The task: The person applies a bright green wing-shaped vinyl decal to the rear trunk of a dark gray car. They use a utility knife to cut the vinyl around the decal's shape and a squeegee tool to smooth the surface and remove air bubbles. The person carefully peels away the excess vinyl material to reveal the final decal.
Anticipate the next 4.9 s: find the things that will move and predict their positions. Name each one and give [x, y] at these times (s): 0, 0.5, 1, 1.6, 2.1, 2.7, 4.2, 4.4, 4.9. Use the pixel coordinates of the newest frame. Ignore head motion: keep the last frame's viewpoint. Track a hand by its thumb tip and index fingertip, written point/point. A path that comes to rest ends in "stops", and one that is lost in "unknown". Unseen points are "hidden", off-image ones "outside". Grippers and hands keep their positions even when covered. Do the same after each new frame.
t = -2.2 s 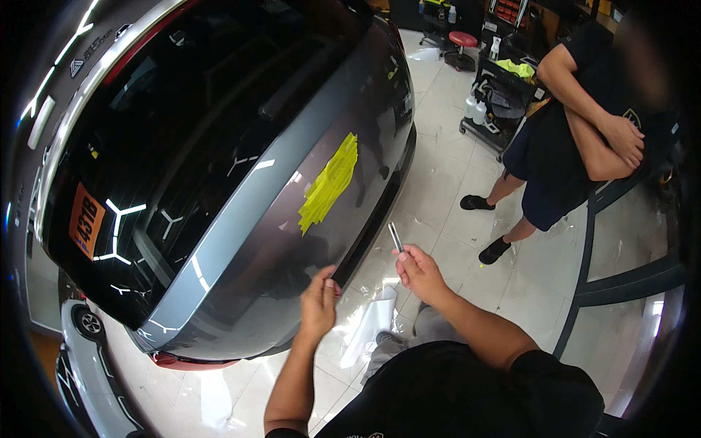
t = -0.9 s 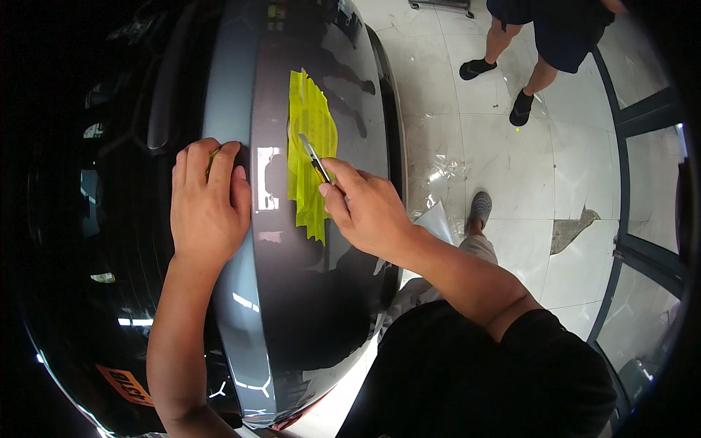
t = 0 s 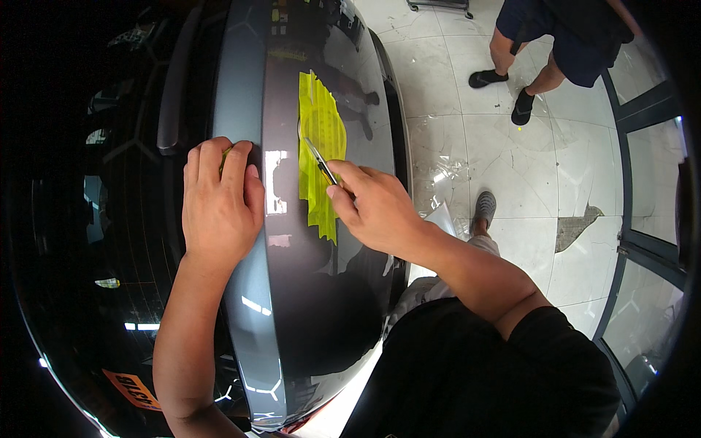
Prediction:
utility knife: [326, 172] [335, 179] [338, 188] [336, 223] [332, 235] [334, 246] [339, 183] [338, 179] [342, 172]
left hand: [248, 169]/[246, 147] [246, 168]/[245, 146] [244, 168]/[245, 144] [241, 166]/[244, 141] [242, 166]/[245, 142] [240, 165]/[243, 141] [232, 177]/[235, 149] stops
right hand: [336, 190]/[333, 168] [344, 196]/[339, 173] [347, 205]/[345, 183] [330, 220]/[335, 210] [322, 232]/[330, 226] [327, 249]/[335, 238] [363, 180]/[342, 173] [358, 177]/[340, 171] [363, 167]/[343, 162]

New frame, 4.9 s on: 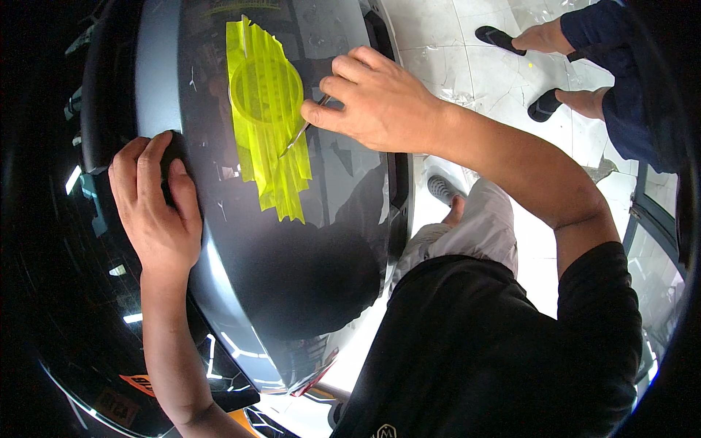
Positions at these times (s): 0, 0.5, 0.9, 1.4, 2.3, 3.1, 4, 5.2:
utility knife: [310, 120] [315, 108] [317, 102] [316, 86] [299, 65] [328, 85] [329, 56] [372, 89]
right hand: [336, 111]/[309, 108] [344, 98]/[319, 94] [344, 94]/[319, 91] [337, 83]/[317, 79] [316, 66]/[299, 53] [347, 84]/[328, 76] [347, 59]/[326, 47] [380, 85]/[368, 104]

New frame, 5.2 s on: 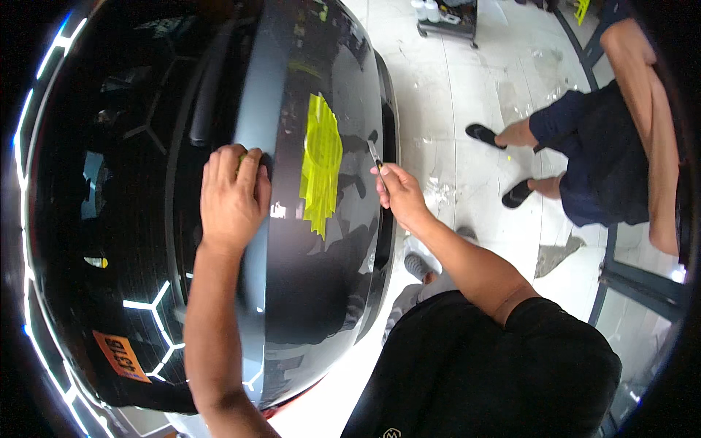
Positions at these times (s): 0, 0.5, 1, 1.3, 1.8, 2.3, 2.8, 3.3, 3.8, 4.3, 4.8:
utility knife: [379, 168] [365, 159] [359, 161] [360, 167] [358, 166] [354, 166] [352, 163] [351, 157] [370, 215] [451, 226] [432, 232]
crumpled wad of green tape scraps: [240, 163] [404, 320] [390, 331] hidden hidden hidden hidden hidden [375, 322] [401, 286] [434, 235]
green tape strip: [336, 181] [336, 181] [339, 171] [335, 184] [332, 187] [337, 188] [336, 184] [337, 181] [343, 233] hidden hidden
left hand: [257, 173]/[256, 154] [410, 313]/[407, 308] [394, 325]/[392, 319] [392, 325]/[389, 320] [398, 327]/[394, 323] [402, 325]/[397, 319] [396, 323]/[392, 318] [393, 327]/[388, 322] [383, 313]/[373, 304] [408, 272]/[409, 268] [433, 243]/[411, 223]
right hand: [385, 165]/[374, 177] [348, 168]/[349, 163] [343, 155]/[350, 157] [347, 163]/[350, 164] [337, 166]/[345, 158] [338, 165]/[342, 163] [340, 166]/[340, 171] [338, 163]/[339, 172] [354, 217]/[352, 214] [433, 243]/[433, 234] [442, 232]/[433, 226]

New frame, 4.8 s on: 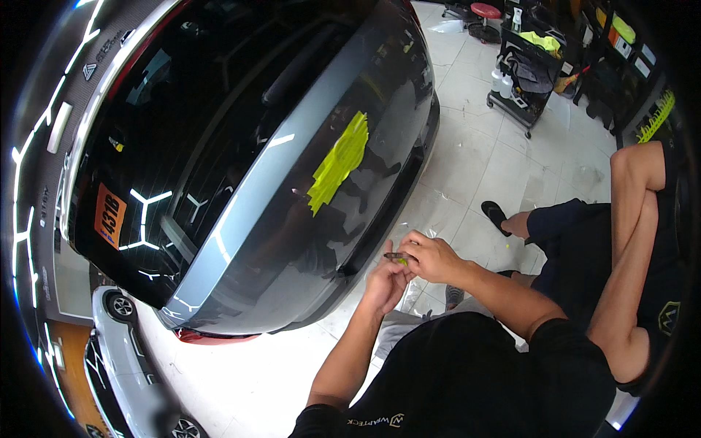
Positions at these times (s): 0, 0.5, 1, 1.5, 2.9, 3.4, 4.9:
utility knife: [401, 257] [461, 221] [453, 222] [458, 202] [467, 217] [451, 221] [424, 225]
crumpled wad of green tape scraps: [402, 262] [457, 245] [453, 236] [460, 217] [471, 231] [457, 235] [413, 248]
green tape strip: [321, 173] [324, 162] [326, 151] [328, 175] [319, 181] [311, 196] [395, 251]
left hand: [397, 266]/[390, 245] [340, 172]/[335, 155] [338, 155]/[336, 156] [332, 183]/[333, 171] [326, 176]/[325, 171] [316, 203]/[311, 183] [404, 243]/[401, 238]
right hand: [409, 262]/[404, 254] [455, 231]/[461, 224] [453, 227]/[455, 225] [460, 208]/[461, 207] [470, 222]/[471, 222] [456, 226]/[456, 225] [414, 238]/[411, 237]

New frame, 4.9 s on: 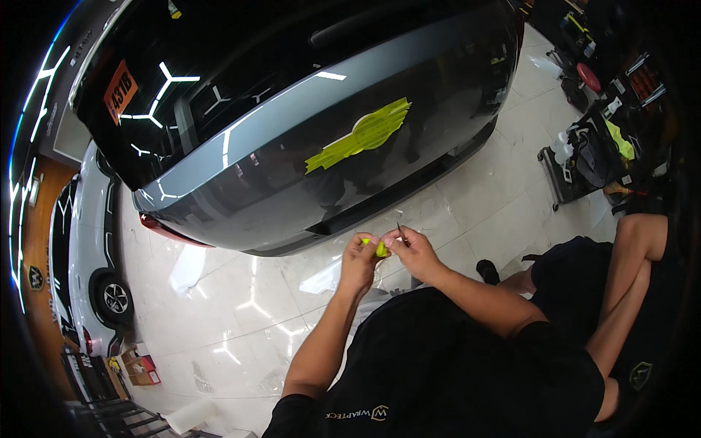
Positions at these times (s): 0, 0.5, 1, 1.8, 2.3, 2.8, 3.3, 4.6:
utility knife: [403, 235] [375, 267] [402, 118] [385, 122] [397, 113] [502, 125] [403, 224] [359, 298]
crumpled wad of green tape scraps: [381, 250] [367, 271] [339, 281] [337, 321] [341, 317] [332, 308] [393, 247] hidden
green tape strip: [392, 105] [392, 105] [393, 105] [388, 114] [402, 102] [482, 135] [398, 249] hidden
left hand: [376, 240]/[376, 234] [364, 256]/[372, 252] [332, 288]/[327, 281] [337, 327]/[335, 326] [340, 323]/[337, 320] [325, 309]/[327, 306] [388, 242]/[389, 238] [346, 292]/[357, 295]
right hand: [387, 242]/[385, 239] [372, 272]/[369, 264] [397, 121]/[392, 108] [398, 118]/[389, 107] [410, 109]/[400, 99] [489, 123]/[489, 123] [390, 233]/[387, 234] [354, 302]/[361, 297]

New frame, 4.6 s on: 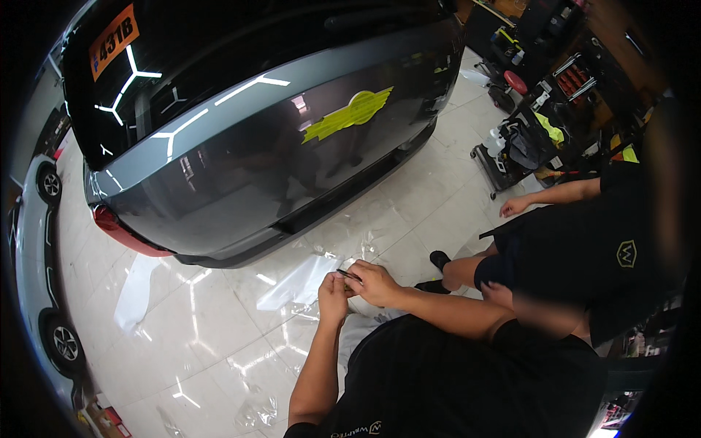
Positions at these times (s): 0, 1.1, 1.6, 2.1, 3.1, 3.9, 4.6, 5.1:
utility knife: [350, 276] [351, 258] [358, 275] [357, 274] [416, 222] [401, 201] [424, 193] [427, 194]
left hand: [338, 271]/[348, 275] [336, 269]/[344, 272] [347, 275]/[350, 269] [340, 284]/[349, 284] [349, 385]/[343, 386] [324, 143]/[310, 127] [310, 135]/[308, 131] [312, 140]/[308, 136]
right hand: [348, 281]/[352, 276] [349, 273]/[349, 275] [353, 284]/[355, 279] [353, 284]/[350, 270] [425, 227]/[415, 222] [408, 206]/[399, 199] [429, 199]/[422, 191] [433, 201]/[426, 193]

